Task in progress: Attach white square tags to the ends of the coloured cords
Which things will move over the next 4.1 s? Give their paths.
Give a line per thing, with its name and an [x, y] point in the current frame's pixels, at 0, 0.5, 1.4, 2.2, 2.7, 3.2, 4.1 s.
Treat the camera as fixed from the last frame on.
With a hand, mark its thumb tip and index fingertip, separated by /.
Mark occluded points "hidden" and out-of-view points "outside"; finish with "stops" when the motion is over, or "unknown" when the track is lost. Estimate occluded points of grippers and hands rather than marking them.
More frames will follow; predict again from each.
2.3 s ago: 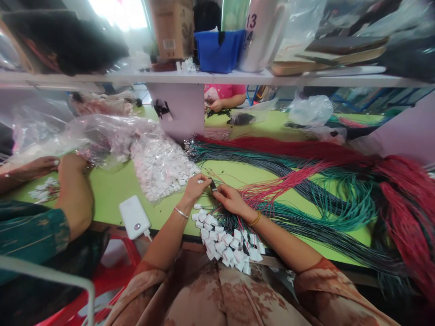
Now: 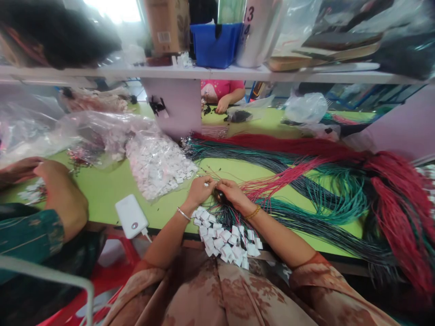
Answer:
black tape roll: [220, 196] [231, 207] hidden [255, 169] stops
white square tag: [207, 184] [219, 190] hidden [235, 216] stops
left hand: [216, 182]/[213, 188] [225, 187]/[224, 194] [242, 198]/[238, 194] [224, 194]/[220, 193] [184, 181]/[185, 177] [198, 176]/[197, 173] [205, 181]/[203, 179]
right hand: [215, 186]/[219, 190] [223, 195]/[230, 201] [253, 165]/[252, 162] [204, 190]/[204, 190] [205, 184]/[204, 184] [206, 180]/[209, 184] [206, 182]/[209, 186]

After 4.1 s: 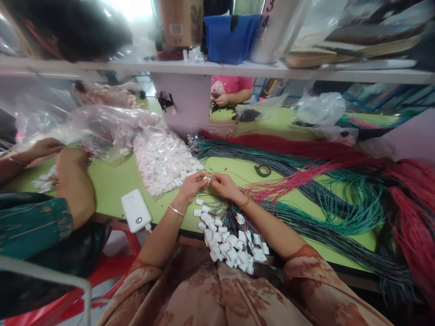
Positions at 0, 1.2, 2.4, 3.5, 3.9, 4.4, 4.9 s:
right hand: [211, 181]/[214, 185] [214, 182]/[215, 180] [214, 173]/[215, 176] [213, 181]/[215, 184] [216, 166]/[217, 169] [217, 170]/[218, 173] [216, 176]/[218, 180]

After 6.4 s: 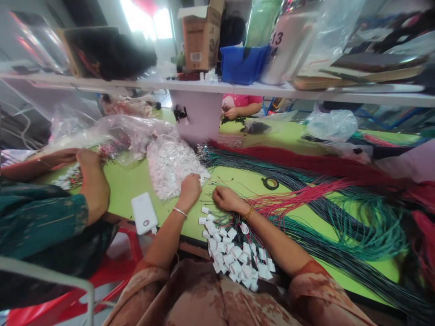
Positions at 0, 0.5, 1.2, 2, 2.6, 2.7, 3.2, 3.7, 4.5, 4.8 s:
white square tag: hidden [202, 182] [211, 185] [210, 182] [211, 185] [212, 186] [214, 187] [210, 191] [212, 188] [212, 188]
left hand: [200, 183]/[203, 184] [205, 184]/[204, 182] [214, 184]/[213, 184] [213, 180]/[211, 181] [214, 183]/[213, 184] [215, 184]/[213, 185] [217, 185]/[214, 188] [213, 188]/[209, 190] [213, 187]/[213, 186] [214, 186]/[213, 186]
right hand: [216, 195]/[215, 197] [217, 191]/[218, 192] [219, 190]/[222, 194] [220, 187]/[224, 192] [219, 188]/[223, 192] [218, 188]/[222, 193] [217, 191]/[220, 194] [222, 184]/[223, 185] [222, 191]/[223, 192] [222, 192]/[223, 193]

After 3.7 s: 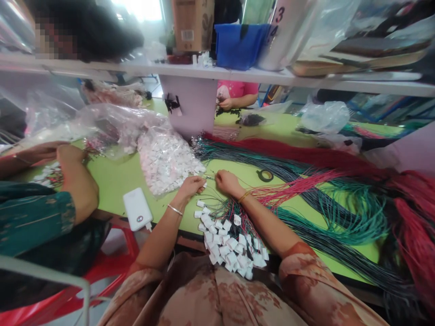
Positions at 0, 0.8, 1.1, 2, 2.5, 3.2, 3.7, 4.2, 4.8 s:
white square tag: [205, 185] [207, 182] [207, 181] [207, 182] [208, 183] [210, 183] [218, 190] [215, 210] [215, 210]
left hand: [208, 181]/[204, 184] [208, 180]/[208, 180] [208, 180]/[208, 180] [210, 180]/[207, 181] [209, 181]/[208, 181] [213, 180]/[210, 183] [225, 197]/[224, 195] [222, 193]/[225, 197] [196, 179]/[198, 175]
right hand: [217, 177]/[218, 179] [217, 184]/[218, 186] [217, 185]/[218, 186] [218, 177]/[218, 182] [217, 183]/[218, 185] [216, 185]/[217, 188] [216, 181]/[217, 184] [210, 193]/[211, 195] [212, 183]/[213, 183]

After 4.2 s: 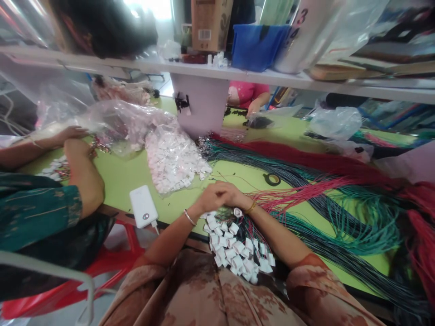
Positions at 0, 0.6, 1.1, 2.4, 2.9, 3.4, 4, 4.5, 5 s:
left hand: [230, 194]/[232, 199] [203, 179]/[205, 175] [212, 176]/[211, 174] [210, 184]/[210, 186] [215, 179]/[213, 178] [215, 179]/[215, 179] [217, 183]/[216, 183] [215, 182]/[214, 182] [215, 181]/[214, 180]
right hand: [216, 194]/[217, 196] [219, 184]/[220, 183] [219, 180]/[221, 184] [219, 180]/[219, 181] [222, 181]/[222, 182] [221, 184]/[223, 188] [218, 185]/[221, 189] [226, 175]/[225, 175] [221, 183]/[222, 185]

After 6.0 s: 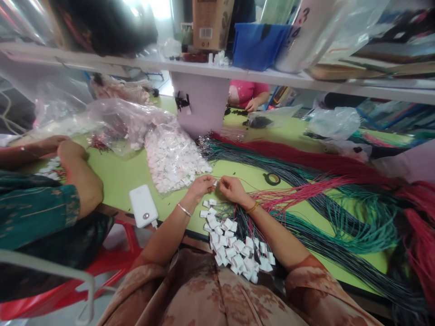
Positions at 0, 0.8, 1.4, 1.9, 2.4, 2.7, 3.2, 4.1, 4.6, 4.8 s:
white square tag: [215, 183] [211, 203] stops
left hand: [218, 181]/[214, 182] [221, 204]/[215, 207] [198, 177]/[203, 176] [209, 173]/[208, 177] [214, 176]/[211, 178] [216, 176]/[211, 179] [214, 182]/[208, 184] [215, 177]/[212, 179] [218, 178]/[214, 182] [217, 178]/[214, 183]
right hand: [220, 186]/[222, 189] [221, 182]/[222, 184] [213, 184]/[213, 185] [215, 182]/[217, 186] [216, 181]/[218, 186] [215, 183]/[217, 186] [218, 179]/[218, 181] [220, 185]/[221, 188] stops

